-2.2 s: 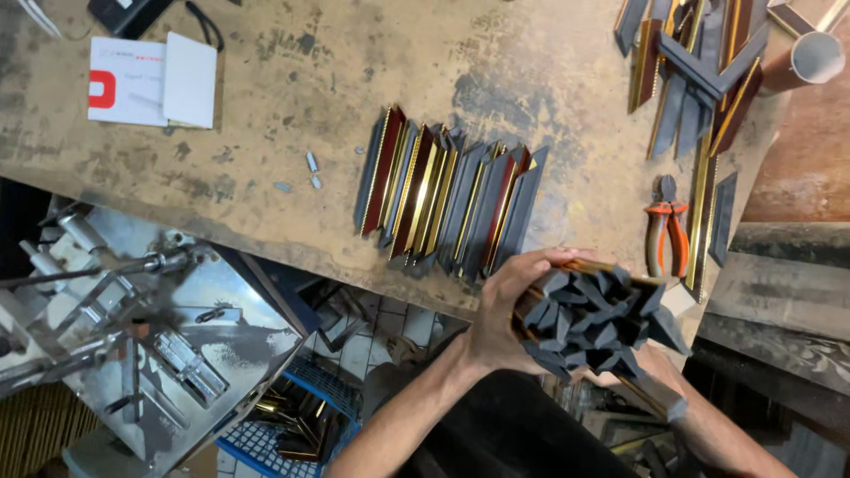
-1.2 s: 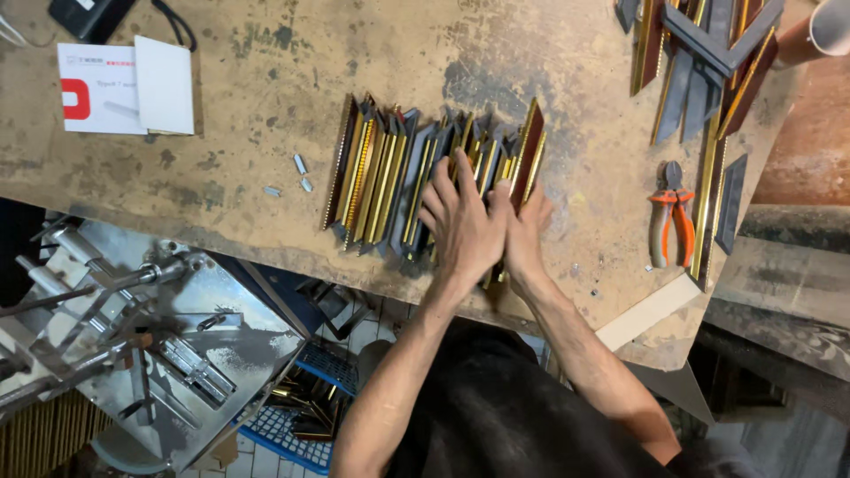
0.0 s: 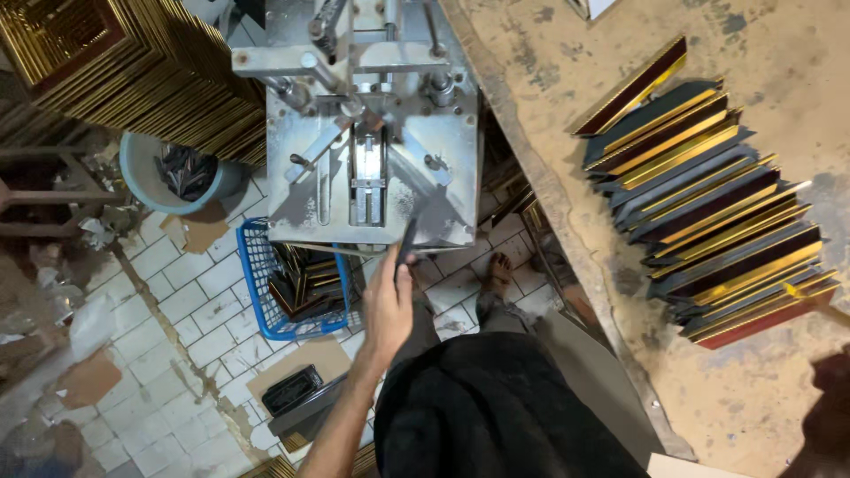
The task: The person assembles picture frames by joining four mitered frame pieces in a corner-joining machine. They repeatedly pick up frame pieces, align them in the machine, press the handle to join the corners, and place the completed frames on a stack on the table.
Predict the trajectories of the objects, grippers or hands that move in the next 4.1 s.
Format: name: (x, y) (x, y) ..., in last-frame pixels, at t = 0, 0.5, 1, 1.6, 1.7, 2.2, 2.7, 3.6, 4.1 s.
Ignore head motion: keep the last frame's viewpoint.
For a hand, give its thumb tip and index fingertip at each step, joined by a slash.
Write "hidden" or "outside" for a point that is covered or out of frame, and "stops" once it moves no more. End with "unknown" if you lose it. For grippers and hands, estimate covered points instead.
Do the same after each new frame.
red and gold frame piece: (408, 239) (343, 159) (354, 155) (357, 157) (358, 154) (362, 162) (337, 170) (337, 170) (337, 213)
red and gold frame piece: (823, 305) (420, 211) (421, 167) (419, 162) (419, 161) (410, 162) (410, 178) (410, 178) (400, 204)
red and gold frame piece: hidden hidden hidden hidden hidden hidden hidden (440, 193) (330, 184)
red and gold frame piece: hidden hidden hidden hidden hidden hidden hidden (569, 263) (406, 224)
left hand: (400, 267)/(395, 243) (346, 192)/(337, 174) (358, 184)/(350, 165) (361, 181)/(353, 162) (361, 181)/(353, 164) (359, 183)/(352, 170) (409, 203)/(408, 188) (431, 223)/(420, 197) (305, 209)/(303, 190)
right hand: (844, 345)/(844, 350) (433, 237)/(439, 219) (436, 204)/(434, 184) (428, 187)/(424, 168) (427, 188)/(425, 168) (414, 187)/(422, 178) (667, 148)/(640, 113) (560, 277)/(582, 254) (431, 246)/(415, 210)

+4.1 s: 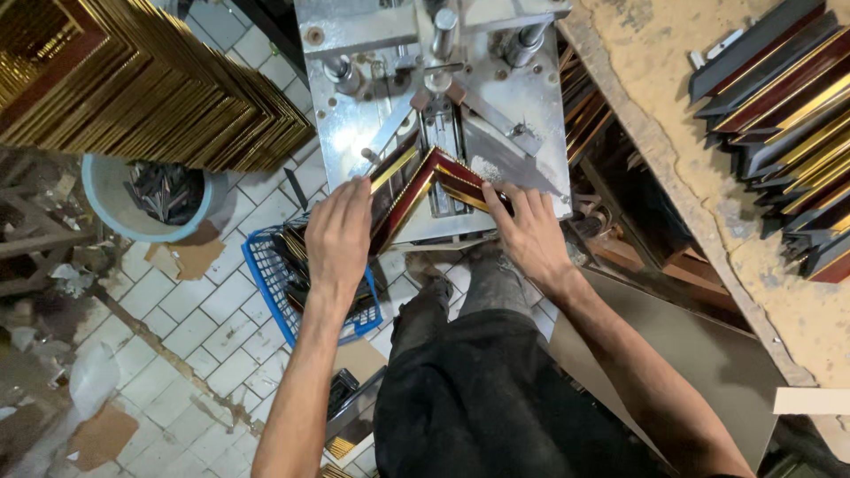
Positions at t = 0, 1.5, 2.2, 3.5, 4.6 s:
red and gold frame piece: (405, 202) (408, 221) hidden hidden hidden
red and gold frame piece: (471, 179) (477, 211) (486, 239) hidden hidden
red and gold frame piece: (390, 170) (410, 147) (427, 174) hidden hidden
red and gold frame piece: (475, 200) (481, 140) hidden hidden hidden
red and gold picture frame: hidden hidden hidden (440, 229) (449, 194)
left hand: (366, 204)/(362, 183) (410, 176)/(402, 158) (447, 233)/(456, 214) (415, 281)/(405, 275) (416, 168)/(405, 152)
right hand: (505, 220)/(487, 183) (481, 160)/(482, 142) (487, 186)/(469, 160) (466, 205)/(446, 175) (481, 163)/(482, 141)

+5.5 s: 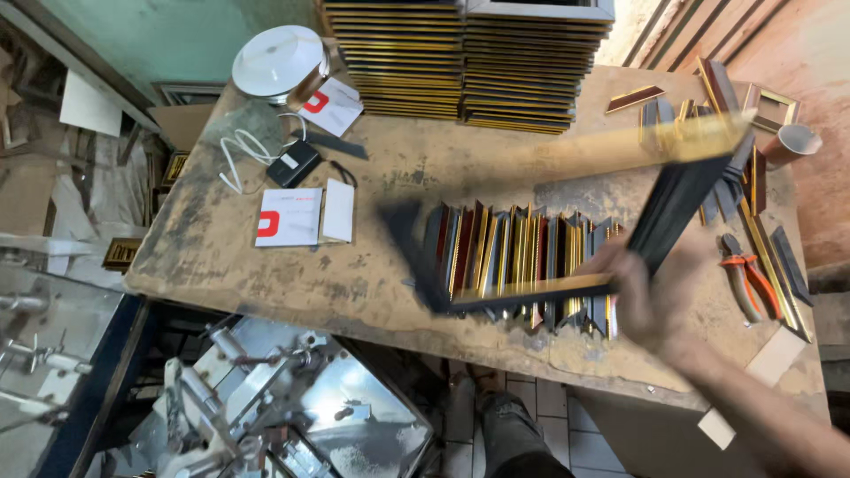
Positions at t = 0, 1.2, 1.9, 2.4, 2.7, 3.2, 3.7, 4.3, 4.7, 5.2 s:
red and gold frame piece: hidden hidden hidden (450, 278) (314, 464) outside outside (274, 473) outside outside
red and gold frame piece: hidden hidden hidden hidden (523, 275) (356, 427) (331, 419) (326, 418) (323, 441) (329, 435)
red and gold frame piece: hidden hidden hidden hidden hidden hidden hidden hidden (488, 275) (505, 251)
right hand: (621, 266)/(640, 237) (632, 115)/(619, 122) (647, 280)/(654, 260) (549, 277)/(520, 274) (555, 255)/(538, 250) (388, 444)/(367, 422) (350, 427)/(334, 417) (346, 434)/(334, 417) (356, 429)/(340, 415) (530, 259)/(518, 254)

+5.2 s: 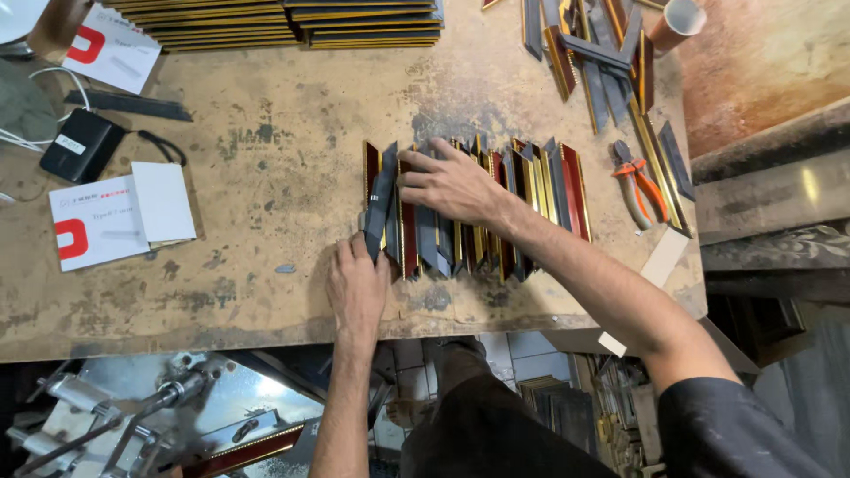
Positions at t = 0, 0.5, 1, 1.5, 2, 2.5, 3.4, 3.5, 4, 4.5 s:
red and gold frame piece: (246, 454) (246, 454) (246, 454) (236, 435) (280, 446) (306, 438) (306, 438) (306, 438) outside hidden
red and gold frame piece: (380, 202) (255, 411) outside outside outside outside outside outside outside hidden
red and gold frame piece: hidden hidden (277, 425) (298, 416) (301, 446) (242, 412) (229, 421) (232, 426) (262, 401) hidden
left hand: (384, 251)/(360, 232) (299, 416)/(278, 406) outside outside outside outside outside (255, 473)/(224, 472) outside outside
right hand: (421, 197)/(407, 194) (457, 173)/(424, 170) (315, 406)/(291, 410) (318, 407)/(301, 406) (318, 444)/(295, 439) (265, 416)/(246, 409) (257, 430)/(238, 422) (251, 436)/(249, 422) (298, 404)/(284, 388) (271, 424)/(248, 420)

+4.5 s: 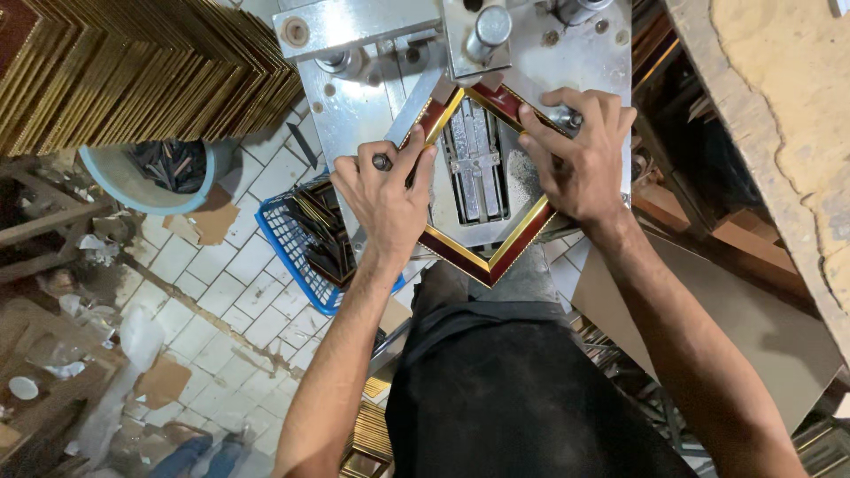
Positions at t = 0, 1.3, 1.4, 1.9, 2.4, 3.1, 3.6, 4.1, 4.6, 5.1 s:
red and gold picture frame: (478, 179) (489, 203) (497, 205) (481, 171) (475, 170) outside stops
red and gold frame piece: hidden hidden hidden hidden hidden hidden hidden (751, 96) (428, 125) (435, 119)
red and gold frame piece: hidden hidden hidden hidden hidden hidden hidden hidden (554, 150) (516, 105)
left hand: (432, 156)/(420, 135) (387, 232)/(380, 216) (415, 188)/(397, 164) (430, 155)/(417, 134) (425, 152)/(387, 120) (795, 211)/(808, 181) outside (703, 170)/(682, 107) (429, 170)/(416, 151) (433, 156)/(419, 131)
right hand: (527, 146)/(525, 118) (532, 199)/(566, 165) (540, 211)/(585, 190) (520, 137)/(526, 109) (516, 145)/(548, 108) outside unknown

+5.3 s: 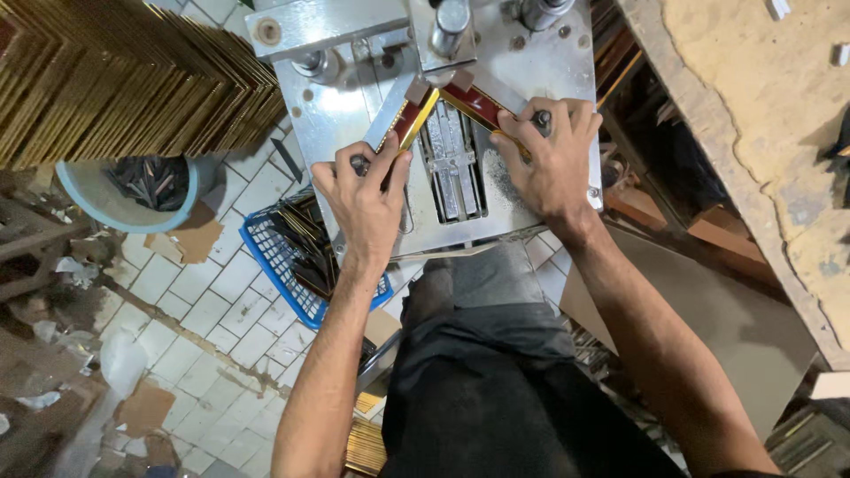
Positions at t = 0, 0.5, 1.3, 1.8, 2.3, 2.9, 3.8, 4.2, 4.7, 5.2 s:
red and gold frame piece: (408, 122) (390, 137) (383, 150) (383, 150) (383, 150) (383, 150) (383, 150) hidden hidden hidden
red and gold frame piece: (485, 109) (470, 118) (479, 124) (479, 124) (479, 124) (479, 124) (479, 124) (466, 235) hidden hidden
red and gold frame piece: hidden hidden hidden outside (383, 207) (411, 113) (412, 110) (445, 160) hidden hidden
red and gold frame piece: hidden hidden hidden outside (456, 127) (525, 130) (488, 101) (550, 248) hidden hidden
red and gold picture frame: hidden hidden hidden hidden hidden hidden hidden hidden (460, 177) (452, 200)
left hand: (411, 160)/(396, 138) (387, 157)/(371, 144) (787, 104)/(780, 68) (822, 107)/outside (383, 249)/(369, 223) (401, 164)/(395, 140) (434, 157)/(419, 127) (429, 233)/(426, 213) (414, 156)/(402, 137) (399, 220)/(353, 200)
right hand: (495, 140)/(502, 120) (472, 143)/(485, 131) outside outside (512, 160)/(495, 120) (542, 167)/(542, 146) (495, 130)/(502, 109) (515, 185)/(496, 157) (496, 139)/(499, 118) (497, 170)/(477, 141)

